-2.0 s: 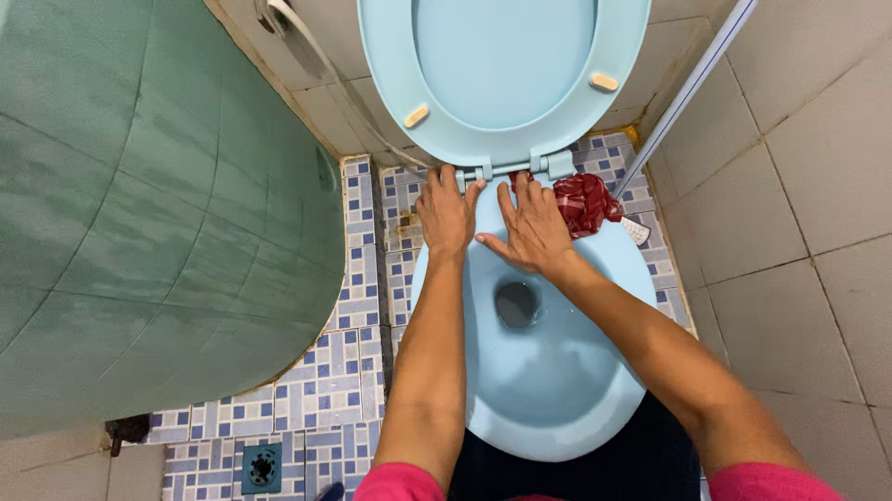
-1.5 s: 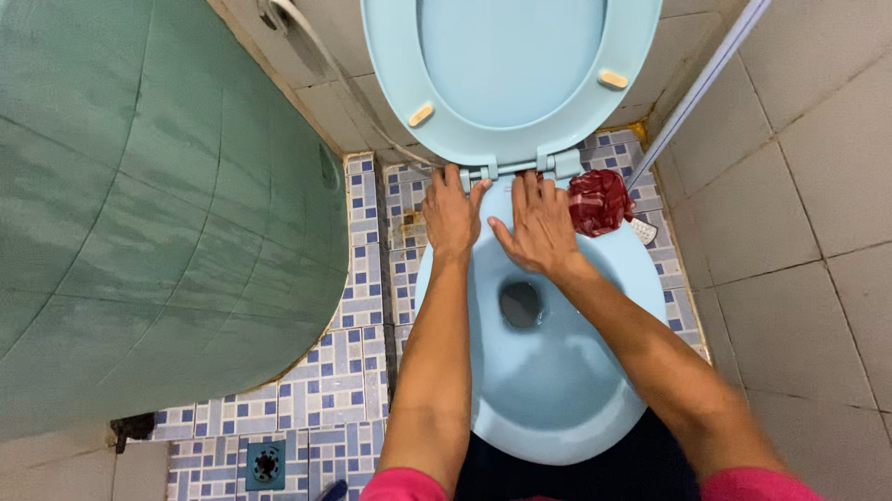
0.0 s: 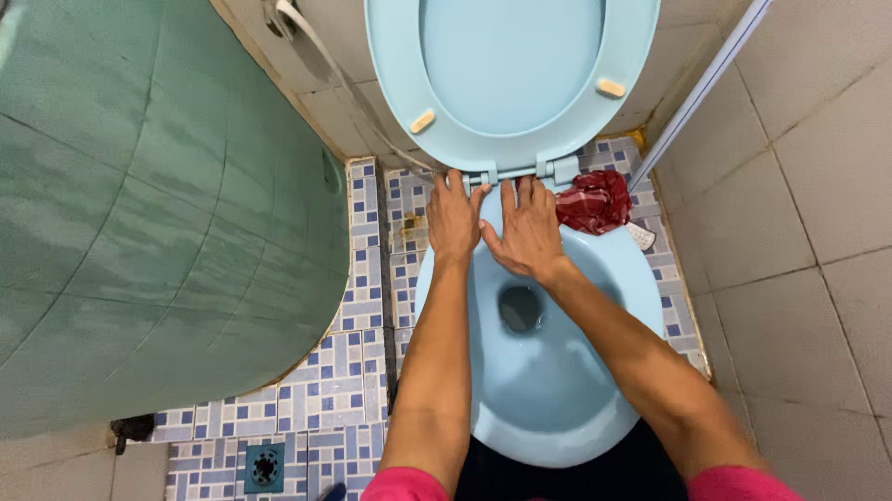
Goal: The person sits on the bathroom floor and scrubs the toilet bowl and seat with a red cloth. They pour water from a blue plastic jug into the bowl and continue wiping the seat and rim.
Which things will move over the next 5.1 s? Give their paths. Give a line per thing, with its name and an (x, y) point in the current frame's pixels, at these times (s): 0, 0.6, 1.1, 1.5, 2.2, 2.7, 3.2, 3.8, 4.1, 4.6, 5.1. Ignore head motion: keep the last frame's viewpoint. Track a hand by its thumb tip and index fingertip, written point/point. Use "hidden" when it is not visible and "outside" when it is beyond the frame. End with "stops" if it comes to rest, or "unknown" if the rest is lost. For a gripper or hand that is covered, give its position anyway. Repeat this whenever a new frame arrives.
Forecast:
red patterned cloth: (591, 202) (593, 201) (583, 205) (597, 202) (605, 202) (583, 203) (573, 206) (562, 211) (582, 207) (598, 206) (600, 205)
left hand: (486, 186)/(456, 175) (489, 186)/(454, 167) (499, 185)/(443, 164) (491, 183)/(444, 157) (487, 185)/(448, 160) (470, 182)/(454, 162) (464, 175)/(459, 170) (461, 170)/(463, 173) (501, 191)/(464, 168) (492, 188)/(460, 163) (484, 187)/(461, 161)
right hand: (486, 225)/(510, 183) (499, 224)/(520, 183) (508, 250)/(513, 217) (516, 233)/(532, 198) (519, 226)/(539, 192) (492, 239)/(500, 195) (478, 251)/(484, 215) (466, 240)/(474, 204) (497, 240)/(508, 202) (513, 232)/(531, 206) (512, 229)/(528, 194)

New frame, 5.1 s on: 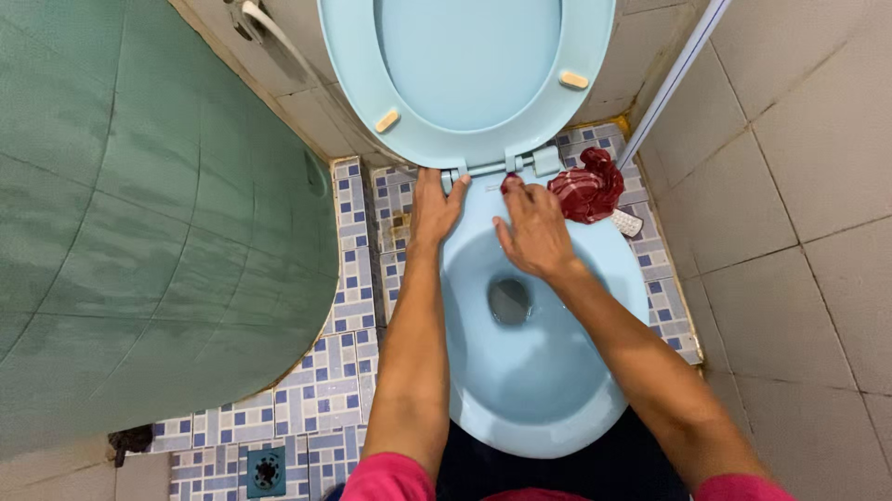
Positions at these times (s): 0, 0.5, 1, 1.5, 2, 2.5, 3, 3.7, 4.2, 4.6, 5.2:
red patterned cloth: (585, 188) (568, 187) (579, 185) (583, 185) (583, 184) (583, 187) (573, 189) (521, 154) (434, 207) (383, 234) (415, 227)
left hand: (468, 175)/(443, 150) (475, 172)/(446, 152) (480, 174)/(443, 155) (477, 172)/(440, 150) (476, 172)/(440, 149) (472, 171)/(434, 148) (437, 160)/(434, 155) (537, 210)/(491, 162) (417, 225)/(402, 203) (395, 247)/(389, 237) (411, 263)/(395, 233)
right hand: (498, 217)/(512, 180) (481, 219)/(483, 185) (490, 215)/(502, 182) (486, 214)/(504, 191) (490, 220)/(514, 199) (500, 239)/(529, 211) (562, 207)/(567, 190) (562, 48)/(577, 45) (460, 208)/(462, 199) (409, 233)/(407, 222) (443, 223)/(439, 200)

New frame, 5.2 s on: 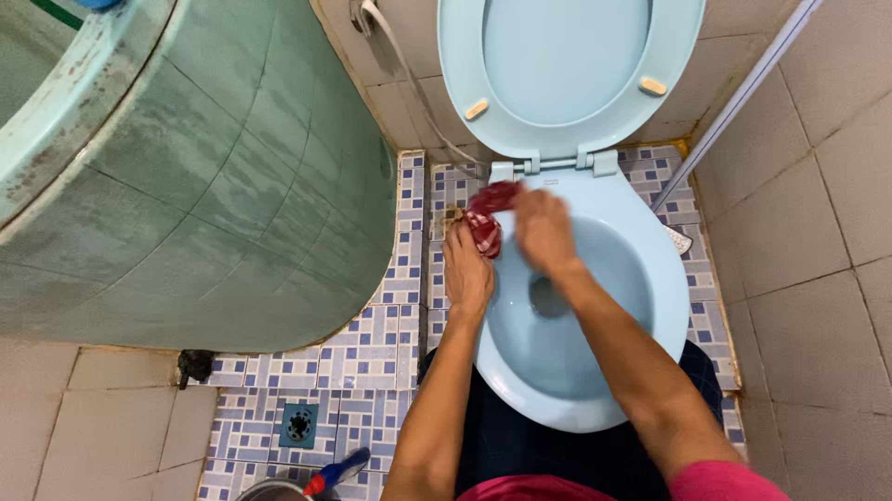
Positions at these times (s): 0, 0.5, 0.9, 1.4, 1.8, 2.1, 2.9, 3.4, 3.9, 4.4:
red patterned cloth: (485, 220) (492, 223) (528, 211) (544, 208) (540, 212) (537, 210) (555, 223) (519, 229) (514, 227) (516, 222)
left hand: (477, 251)/(467, 221) (487, 257)/(482, 224) (499, 248)/(500, 223) (514, 238)/(507, 208) (516, 231)/(506, 205) (514, 229)/(504, 202) (524, 240)/(517, 214) (509, 240)/(501, 215) stops
right hand: (511, 220)/(510, 199) (535, 222)/(537, 209) (587, 212)/(602, 192) (603, 200)/(620, 179) (597, 176)/(595, 153) (591, 178)/(593, 155) (613, 230)/(621, 204) (542, 238)/(534, 212) (525, 238)/(526, 208) (518, 236)/(525, 200)

